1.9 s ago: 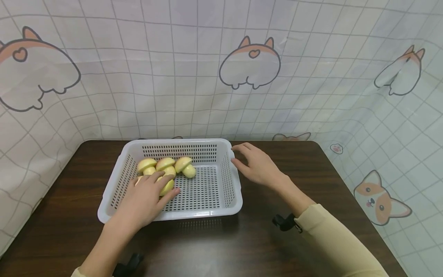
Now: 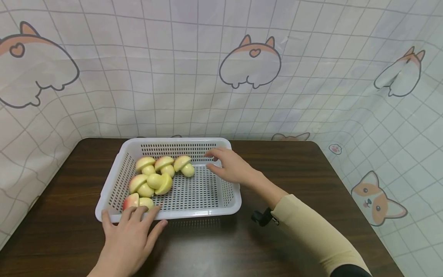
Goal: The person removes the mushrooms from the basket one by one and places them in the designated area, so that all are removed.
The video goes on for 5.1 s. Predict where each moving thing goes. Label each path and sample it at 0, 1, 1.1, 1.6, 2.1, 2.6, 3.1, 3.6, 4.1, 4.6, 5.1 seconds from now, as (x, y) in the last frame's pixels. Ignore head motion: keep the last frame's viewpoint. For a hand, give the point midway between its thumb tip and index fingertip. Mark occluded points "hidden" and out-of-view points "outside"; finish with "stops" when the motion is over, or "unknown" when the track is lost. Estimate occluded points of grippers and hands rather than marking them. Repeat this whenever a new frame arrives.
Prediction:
yellow toy mushroom with red-tipped cap: (184, 165) (184, 165) (184, 165) (183, 165) (186, 168) (193, 171) (195, 173) (194, 173) (195, 171) (204, 163) (214, 158)
right hand: (206, 161) (192, 164) (191, 164) (184, 166) (185, 168) (189, 170) (189, 173) (188, 171) (189, 170) (197, 163) (207, 157)

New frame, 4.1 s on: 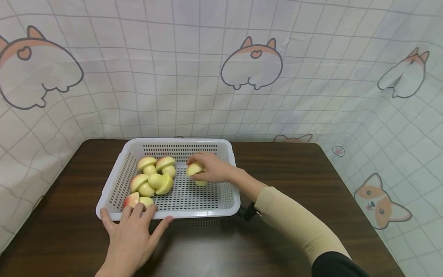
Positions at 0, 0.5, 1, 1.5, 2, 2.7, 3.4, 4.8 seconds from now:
yellow toy mushroom with red-tipped cap: (197, 172) (205, 165) (215, 159) (225, 157) (234, 158) (247, 161) (249, 167) (248, 168)
right hand: (191, 171) (198, 165) (208, 158) (218, 154) (228, 155) (241, 157) (243, 161) (242, 163)

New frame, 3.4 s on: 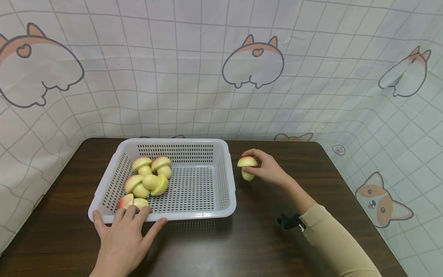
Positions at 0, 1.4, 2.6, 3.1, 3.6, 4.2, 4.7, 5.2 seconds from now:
right hand: (241, 162) (241, 163) (244, 162) (246, 162) (245, 162) (248, 159) (247, 153) (238, 143)

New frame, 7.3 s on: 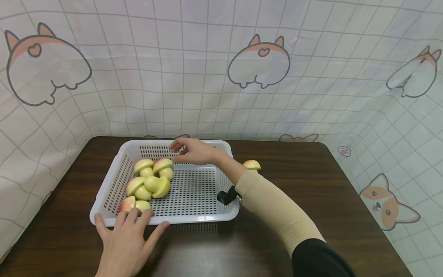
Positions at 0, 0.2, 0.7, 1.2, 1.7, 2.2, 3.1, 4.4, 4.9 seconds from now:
yellow toy mushroom with red-tipped cap: (164, 168) (164, 168) (164, 168) (164, 169) (164, 171) (165, 176) (171, 172) (189, 156) (199, 152)
right hand: (173, 154) (169, 159) (164, 166) (165, 165) (164, 168) (161, 172) (166, 170) (183, 152) (193, 148)

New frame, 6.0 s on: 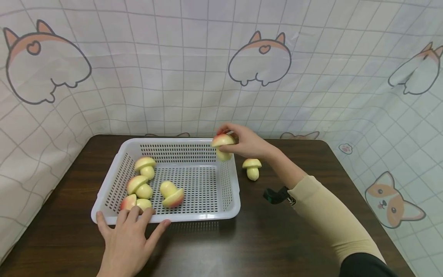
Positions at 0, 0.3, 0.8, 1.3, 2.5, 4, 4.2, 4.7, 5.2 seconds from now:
yellow toy mushroom with red-tipped cap: (224, 145) (232, 148) (247, 150) (261, 153) (277, 165) (274, 168) stops
right hand: (217, 143) (224, 144) (238, 146) (251, 149) (269, 159) stops

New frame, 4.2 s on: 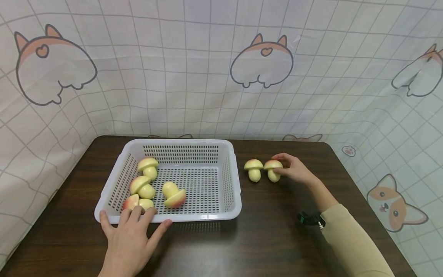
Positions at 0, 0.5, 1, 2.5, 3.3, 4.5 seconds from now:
right hand: (270, 163) (270, 163) (272, 161) (252, 144) (220, 155) (184, 182)

